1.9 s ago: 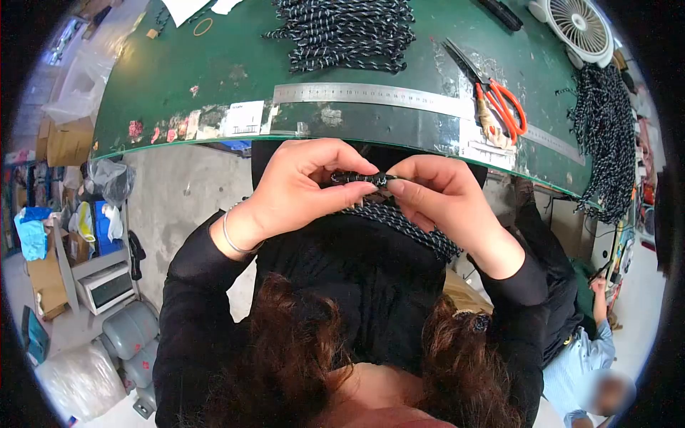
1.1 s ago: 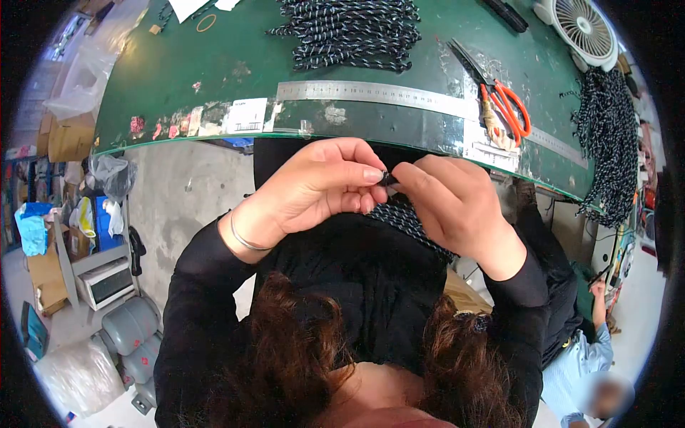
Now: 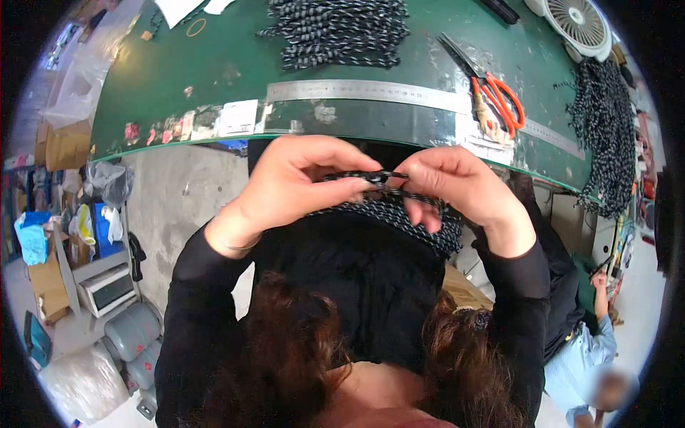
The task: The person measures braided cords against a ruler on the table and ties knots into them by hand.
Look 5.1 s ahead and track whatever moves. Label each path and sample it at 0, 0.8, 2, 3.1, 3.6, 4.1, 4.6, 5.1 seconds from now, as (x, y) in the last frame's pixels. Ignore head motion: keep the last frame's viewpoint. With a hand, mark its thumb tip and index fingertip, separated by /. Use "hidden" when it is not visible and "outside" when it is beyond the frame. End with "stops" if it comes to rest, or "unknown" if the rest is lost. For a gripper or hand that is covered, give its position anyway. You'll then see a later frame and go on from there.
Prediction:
black braided cord with white flecks: (381, 178) (368, 173) hidden hidden hidden hidden hidden hidden
black braided cord with white flecks: hidden hidden hidden (343, 169) (290, 105) (286, 104) (314, 107) (346, 100)
left hand: (353, 191)/(370, 171) (308, 182)/(323, 164) (264, 10)/outside (288, 180)/(291, 175) (263, 123)/(260, 113) (263, 116)/(257, 100) (266, 112)/(265, 101) (265, 112)/(266, 100)
right hand: (408, 184)/(397, 189) (437, 166)/(428, 159) (424, 10)/outside (398, 173)/(383, 166) (321, 116)/(316, 105) (320, 112)/(314, 105) (348, 116)/(342, 107) (395, 112)/(391, 106)

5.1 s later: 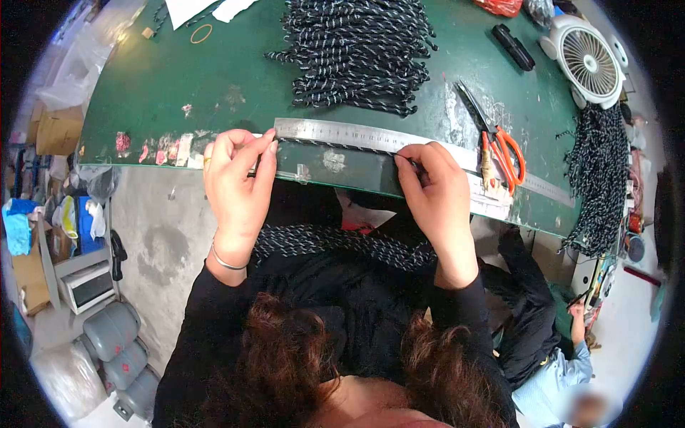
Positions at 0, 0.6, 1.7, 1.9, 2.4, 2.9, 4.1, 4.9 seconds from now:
black braided cord with white flecks: (359, 149) (338, 194) (298, 142) (299, 141) (312, 216) (346, 198) (366, 213) (375, 228)
left hand: (271, 150)/(273, 137) (320, 201)/(326, 188) (261, 149)/(259, 150) (258, 148)/(258, 147) (300, 216)/(289, 210) (322, 182)/(321, 161) (334, 222)/(338, 220) (368, 235)/(378, 235)
right hand: (405, 167)/(403, 160) (352, 197)/(345, 188) (334, 149)/(331, 144) (333, 149)/(330, 142) (328, 207)/(319, 201) (356, 213)/(348, 204) (394, 216)/(386, 204) (391, 229)/(380, 224)

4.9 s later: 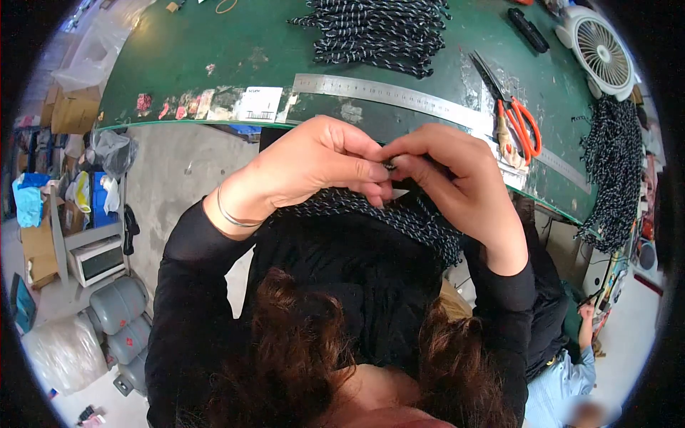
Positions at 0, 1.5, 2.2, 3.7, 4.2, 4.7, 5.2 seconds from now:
black braided cord with white flecks: (390, 167) (397, 146) (412, 166) (385, 150) (382, 145) (407, 171) (383, 144)
left hand: (383, 174)/(393, 177) (387, 151)/(395, 130) (385, 179)/(395, 173) (360, 161)/(367, 146) (356, 152)/(367, 145) (372, 176)/(377, 167) (358, 157)/(361, 144)
right hand: (407, 167)/(395, 162) (417, 167)/(405, 153) (409, 145)/(399, 136) (381, 191)/(367, 182) (359, 184)/(357, 189) (393, 149)/(383, 142) (379, 178)/(375, 171)

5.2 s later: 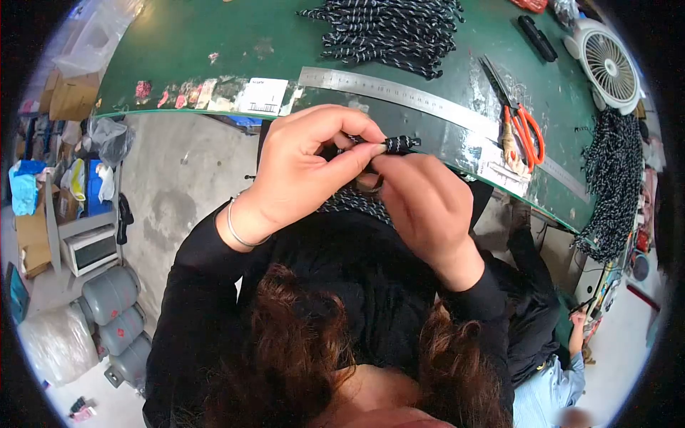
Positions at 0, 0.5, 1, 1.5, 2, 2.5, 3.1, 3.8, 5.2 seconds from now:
black braided cord with white flecks: (392, 144) (394, 143) (393, 173) (388, 145) (387, 193) (405, 172) (397, 151) (397, 179) (391, 170)
left hand: (366, 157)/(370, 144) (370, 150)/(381, 147) (363, 167)/(372, 150) (360, 157)/(372, 146) (366, 174)/(373, 164) (375, 175)/(384, 180) (388, 166)/(387, 143) (382, 177)/(389, 159) (383, 185)/(385, 166)
right hand: (386, 179)/(382, 171) (368, 143)/(365, 141) (388, 148)/(387, 143) (379, 160)/(373, 155) (394, 177)/(386, 170) (395, 150)/(388, 163) (405, 153)/(402, 151) (412, 185)/(407, 168) (406, 174)/(402, 165)

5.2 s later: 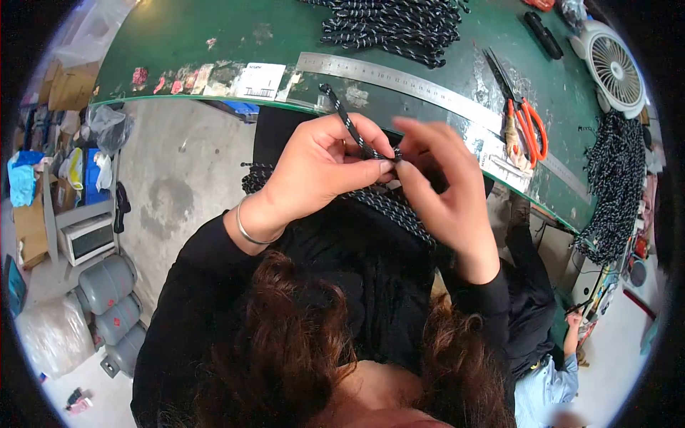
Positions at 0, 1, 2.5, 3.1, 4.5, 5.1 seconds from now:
black braided cord with white flecks: (390, 157) (375, 140) (393, 168) (389, 127) (424, 156) (417, 160)
left hand: (381, 173)/(383, 153) (357, 129)/(357, 91) (413, 139)/(407, 180) (386, 97)/(413, 115) (353, 137)/(362, 133) (375, 153)/(379, 146)
right hand: (405, 163)/(401, 153) (388, 167)/(395, 142) (435, 158)/(421, 142) (401, 150)/(411, 127) (487, 159)/(466, 151) (478, 177)/(467, 162)

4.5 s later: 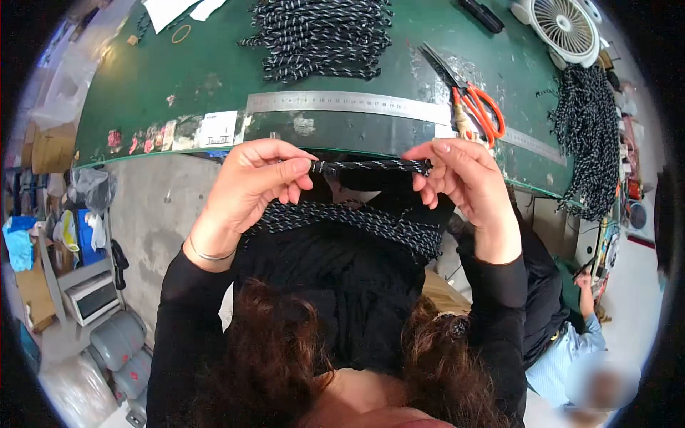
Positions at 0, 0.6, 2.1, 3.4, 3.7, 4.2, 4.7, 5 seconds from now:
black braided cord with white flecks: (369, 166) (364, 172) (352, 177) (353, 170) (354, 166) (343, 155) outside hidden
left hand: (301, 165)/(309, 159) (323, 174)/(327, 167) (327, 176)/(335, 166) (307, 169)/(318, 159) (309, 163)/(322, 155) (281, 148)/(283, 125) outside unknown
right hand: (432, 152)/(410, 151) (428, 172)/(414, 160) (379, 178)/(371, 160) (419, 168)/(401, 160) (418, 161)/(402, 155) (430, 156)/(413, 149) outside (413, 65)/(412, 37)

